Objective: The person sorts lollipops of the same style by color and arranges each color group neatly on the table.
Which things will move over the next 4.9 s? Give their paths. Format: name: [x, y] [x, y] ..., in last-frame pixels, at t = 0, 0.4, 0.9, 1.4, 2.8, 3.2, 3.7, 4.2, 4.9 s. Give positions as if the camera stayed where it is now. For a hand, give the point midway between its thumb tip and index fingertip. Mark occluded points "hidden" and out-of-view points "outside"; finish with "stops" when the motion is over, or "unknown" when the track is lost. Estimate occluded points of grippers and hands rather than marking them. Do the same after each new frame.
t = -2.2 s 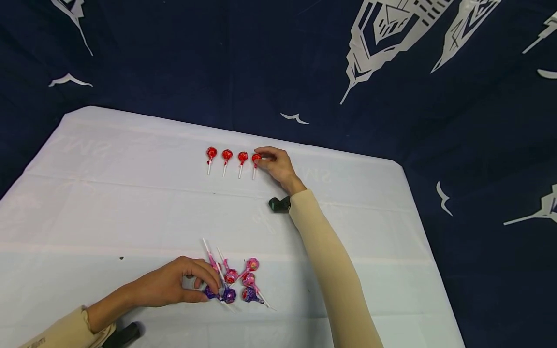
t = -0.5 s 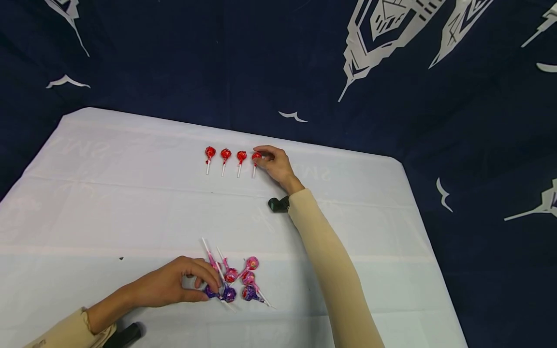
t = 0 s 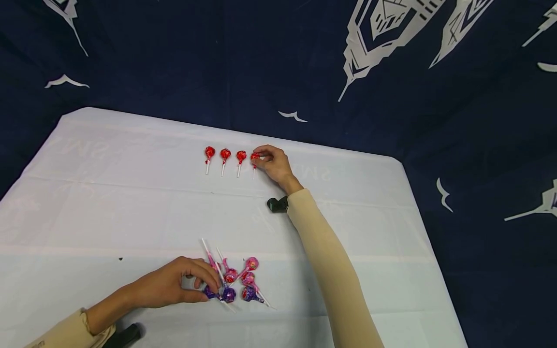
right hand: [259, 156] [259, 155] [260, 155] [261, 155] [262, 236] [256, 259] stops

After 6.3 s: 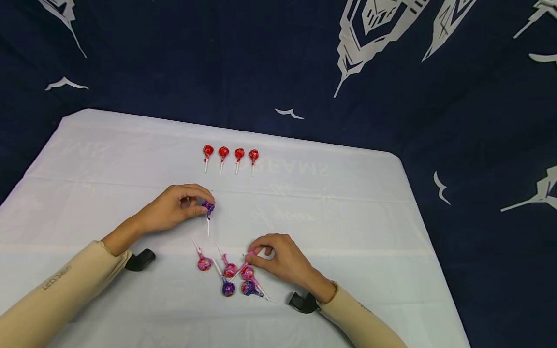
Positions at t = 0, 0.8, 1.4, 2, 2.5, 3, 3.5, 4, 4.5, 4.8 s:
purple lollipop: [209, 211] [203, 187] stops
left hand: [215, 209] [211, 185] [211, 186] [211, 185] [211, 185] [211, 185] [210, 184] [200, 182] [201, 210] [209, 247]
right hand: [253, 258] [254, 258] [254, 258] [253, 256] [257, 290] [255, 295] [255, 294] [255, 297] [256, 294] [256, 292]

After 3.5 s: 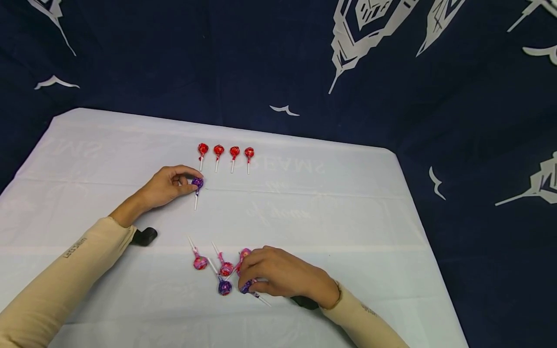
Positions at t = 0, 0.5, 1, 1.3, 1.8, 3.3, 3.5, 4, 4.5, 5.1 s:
purple lollipop: [247, 288] [247, 287] [247, 289] [247, 288] [248, 289] [247, 293] [245, 285] [239, 241] [232, 206] [220, 194]
left hand: [205, 183] [195, 181] [195, 209] [204, 246] [206, 267] stops
right hand: [251, 293] [251, 295] [252, 292] [252, 290] [251, 293] [251, 299] [248, 290] [242, 243] [235, 203] [223, 188]

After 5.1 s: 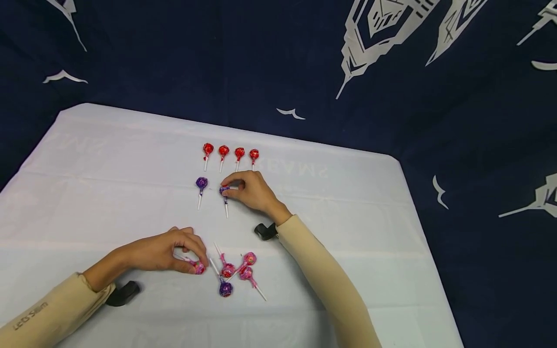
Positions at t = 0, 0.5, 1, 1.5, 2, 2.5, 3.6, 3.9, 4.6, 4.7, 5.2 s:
pink lollipop: [198, 267] [197, 266] [197, 267] [198, 266] [197, 266] [197, 266] [199, 266] [199, 265] [199, 266] [199, 265] [198, 252]
left hand: [208, 270] [207, 270] [208, 270] [209, 269] [209, 269] [209, 269] [209, 269] [209, 270] [209, 270] [209, 270] [209, 257]
right hand: [228, 189] [224, 182] [223, 182] [224, 182] [224, 182] [231, 181] [252, 277] stops

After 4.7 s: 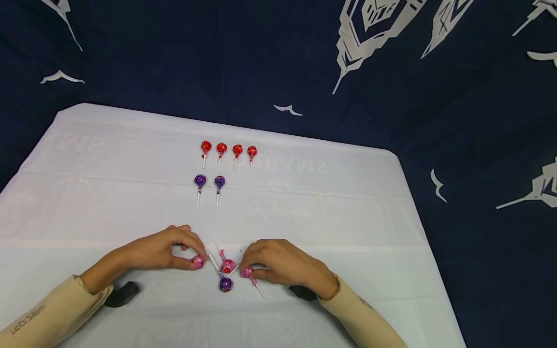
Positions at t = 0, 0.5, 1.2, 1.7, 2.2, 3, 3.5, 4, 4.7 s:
pink lollipop: [198, 262] [196, 249] [193, 223] [192, 216] stops
left hand: [207, 266] [207, 254] [205, 225] [202, 215] stops

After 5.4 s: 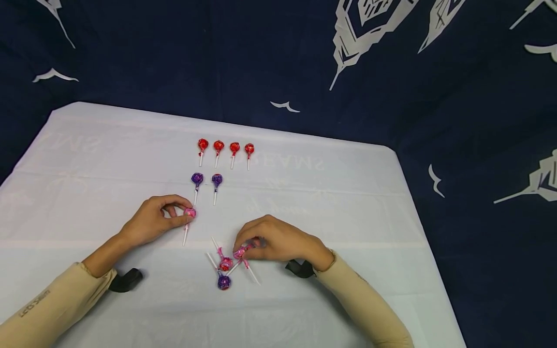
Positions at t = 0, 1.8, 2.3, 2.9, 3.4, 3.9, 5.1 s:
pink lollipop: [242, 254] [213, 216] stops
right hand: [245, 256] [217, 214] [217, 213] [217, 214] [225, 213] [241, 236] [254, 251]

